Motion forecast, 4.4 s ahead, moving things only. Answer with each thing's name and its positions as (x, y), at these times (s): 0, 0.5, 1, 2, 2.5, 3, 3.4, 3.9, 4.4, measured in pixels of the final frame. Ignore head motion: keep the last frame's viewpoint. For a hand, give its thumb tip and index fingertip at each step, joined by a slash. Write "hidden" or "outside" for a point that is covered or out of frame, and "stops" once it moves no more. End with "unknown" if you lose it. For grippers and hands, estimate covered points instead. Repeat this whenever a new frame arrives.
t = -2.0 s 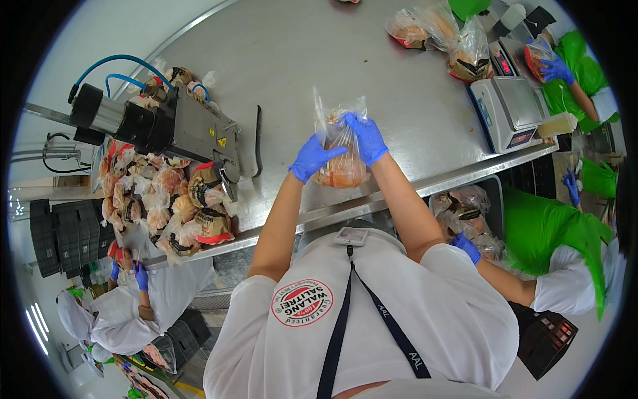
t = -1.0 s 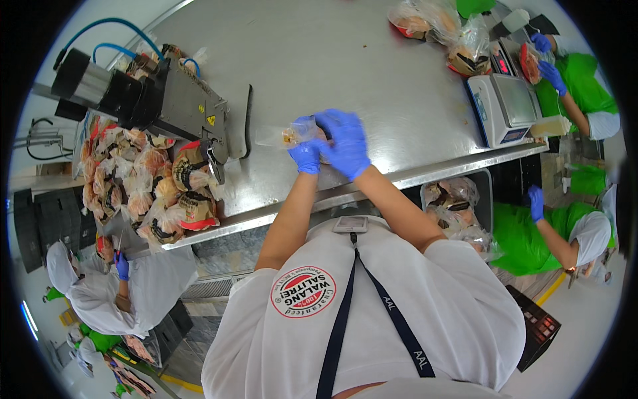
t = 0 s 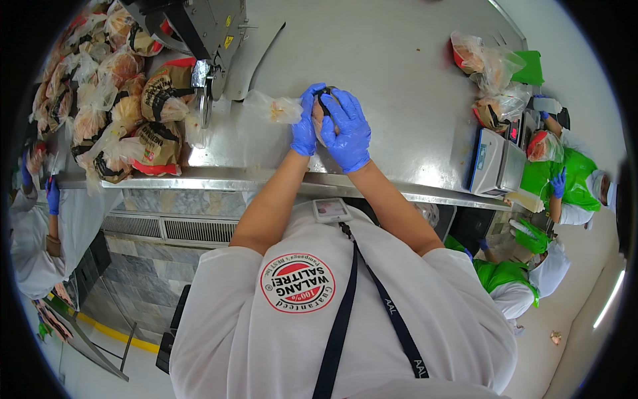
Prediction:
ham in clear plastic bag with red and gold label: (324, 116) (318, 114) (362, 104) (396, 109) (360, 133) (279, 94) (261, 66) (258, 79) (263, 72)
left hand: (313, 95)/(323, 89) (301, 90)/(314, 82) (334, 64)/(357, 69) (330, 31)/(325, 50) (302, 52)/(302, 72) (228, 89)/(232, 82) (213, 66)/(211, 64) (215, 70)/(210, 65) (211, 67)/(215, 68)
right hand: (327, 117)/(329, 98) (314, 113)/(317, 89) (380, 107)/(386, 74) (381, 147)/(443, 94) (433, 115)/(394, 71) (294, 87)/(268, 77) (273, 62)/(255, 52) (280, 82)/(262, 77) (278, 64)/(261, 55)

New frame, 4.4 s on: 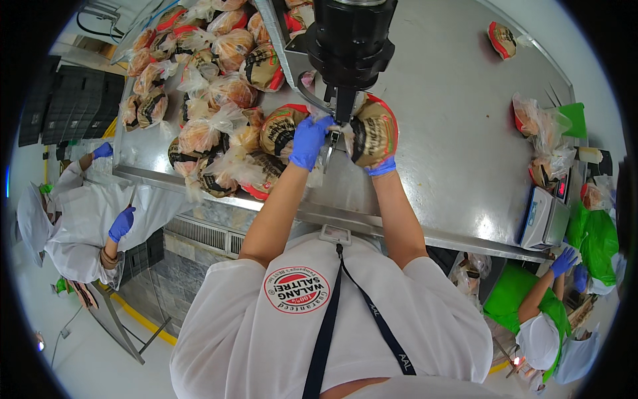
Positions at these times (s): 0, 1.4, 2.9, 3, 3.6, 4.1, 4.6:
ham in clear plastic bag with red and gold label: (544, 172) (547, 174) (454, 216) (454, 216) (416, 206) (408, 194) (415, 178)
left hand: (330, 119)/(331, 119) (249, 181)/(231, 153) (444, 217)/(439, 190) (443, 217)/(437, 191) (389, 165)/(398, 161) (388, 205)/(376, 201) (388, 190)/(388, 188)
right hand: (384, 126)/(369, 115) (541, 161)/(549, 159) (462, 205)/(466, 196) (463, 202)/(465, 195) (441, 191)/(452, 174) (430, 185)/(432, 186) (430, 199)/(431, 199)

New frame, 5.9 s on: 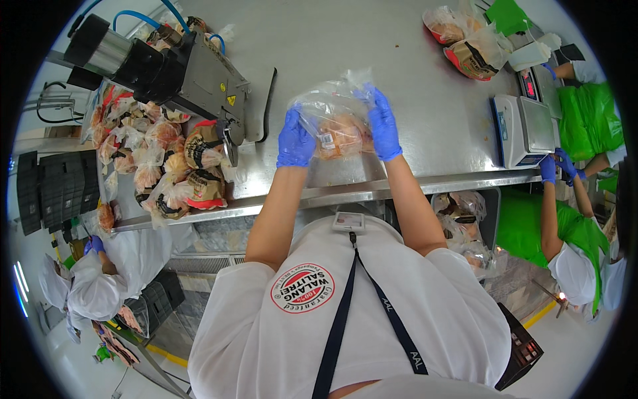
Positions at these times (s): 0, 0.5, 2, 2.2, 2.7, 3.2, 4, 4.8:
ham in clear plastic bag with red and gold label: (339, 132) (354, 127) (344, 97) (335, 100) (341, 117) (359, 141) (357, 150) (347, 148)
left hand: (295, 109)/(301, 103) (360, 121)/(352, 102) (318, 115)/(325, 112) (329, 125)/(333, 121) (330, 96)/(316, 79) (348, 126)/(349, 119) (360, 133)/(362, 121) (76, 355)/(63, 344)
right hand: (367, 106)/(367, 93) (386, 90)/(382, 88) (363, 118)/(361, 109) (354, 119)/(352, 116) (349, 98)/(345, 89) (349, 137)/(346, 123) (347, 146)/(355, 126) (347, 130)/(348, 118)

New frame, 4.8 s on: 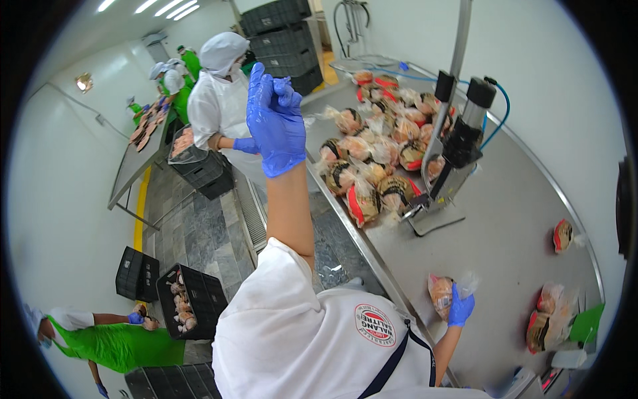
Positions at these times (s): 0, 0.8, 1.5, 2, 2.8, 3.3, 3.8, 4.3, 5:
ham in clear plastic bag with red and gold label: (443, 295) (442, 297) (443, 286) (439, 286) (444, 281) (441, 285) (444, 295) (446, 287) (445, 276)
left hand: (260, 80)/(261, 64) (192, 144)/(190, 145) (433, 287)/(446, 271) (456, 275)/(457, 279) (190, 174)/(184, 163) (295, 151)/(297, 142) (445, 300)/(464, 291) (456, 271)/(457, 272) (458, 262)/(457, 268)
right hand: (456, 287)/(462, 284) (451, 288)/(458, 284) (444, 266)/(447, 263) (434, 288)/(454, 281) (453, 274)/(455, 269) (442, 284)/(453, 276) (437, 272)/(446, 253) (462, 291)/(465, 289) (456, 273)/(463, 271)

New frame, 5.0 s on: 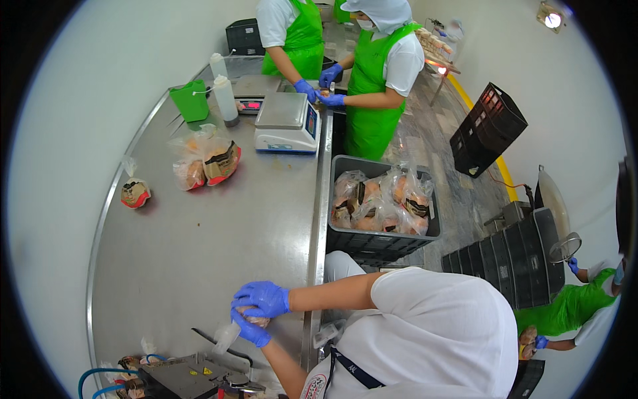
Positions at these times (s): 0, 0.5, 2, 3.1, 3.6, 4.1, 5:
ham in clear plastic bag with red and gold label: (256, 312) (256, 318) (238, 314) (232, 350) (231, 353) outside hidden
ham in clear plastic bag with red and gold label: (220, 163) (220, 163) (220, 163) (220, 163) (220, 163) (220, 163) (224, 205)
left hand: (234, 310)/(237, 303) (235, 320)/(237, 308) (202, 326)/(212, 337) (222, 377)/(222, 378) (223, 381)/(219, 378) outside outside
right hand: (247, 310)/(239, 304) (251, 325)/(239, 318) (255, 329)/(211, 286) (222, 332)/(220, 344) (221, 334)/(218, 347) (213, 326)/(208, 322) (210, 212)/(209, 213)

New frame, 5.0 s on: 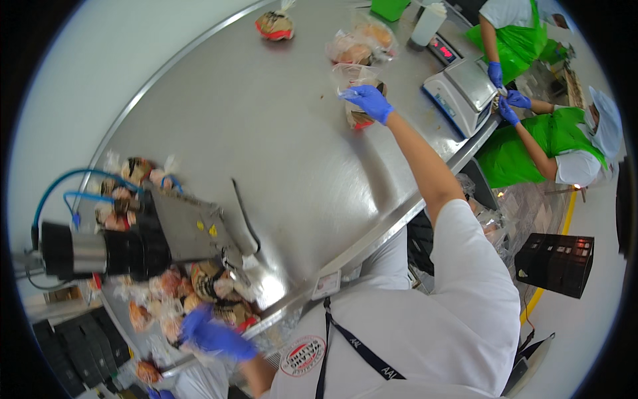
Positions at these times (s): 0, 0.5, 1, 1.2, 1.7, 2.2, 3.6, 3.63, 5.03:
ham in clear plastic bag with red and gold label: (363, 104) (312, 202) (315, 217) (312, 218) (314, 217) (311, 207) (293, 216) (298, 217) (293, 279)
left hand: (207, 314)/(192, 306) (306, 180)/(283, 172) (297, 194)/(292, 182) (310, 214)/(295, 200) (307, 187)/(308, 184) (298, 202)/(297, 195) (271, 196)/(284, 185) (274, 195)/(287, 185) (239, 268)/(246, 271)
right hand: (348, 98)/(344, 99) (347, 143)/(343, 135) (303, 207)/(300, 190) (301, 204)/(295, 196) (315, 208)/(313, 187) (286, 228)/(274, 217) (315, 224)/(292, 225) (319, 221)/(295, 231) (285, 238)/(268, 259)

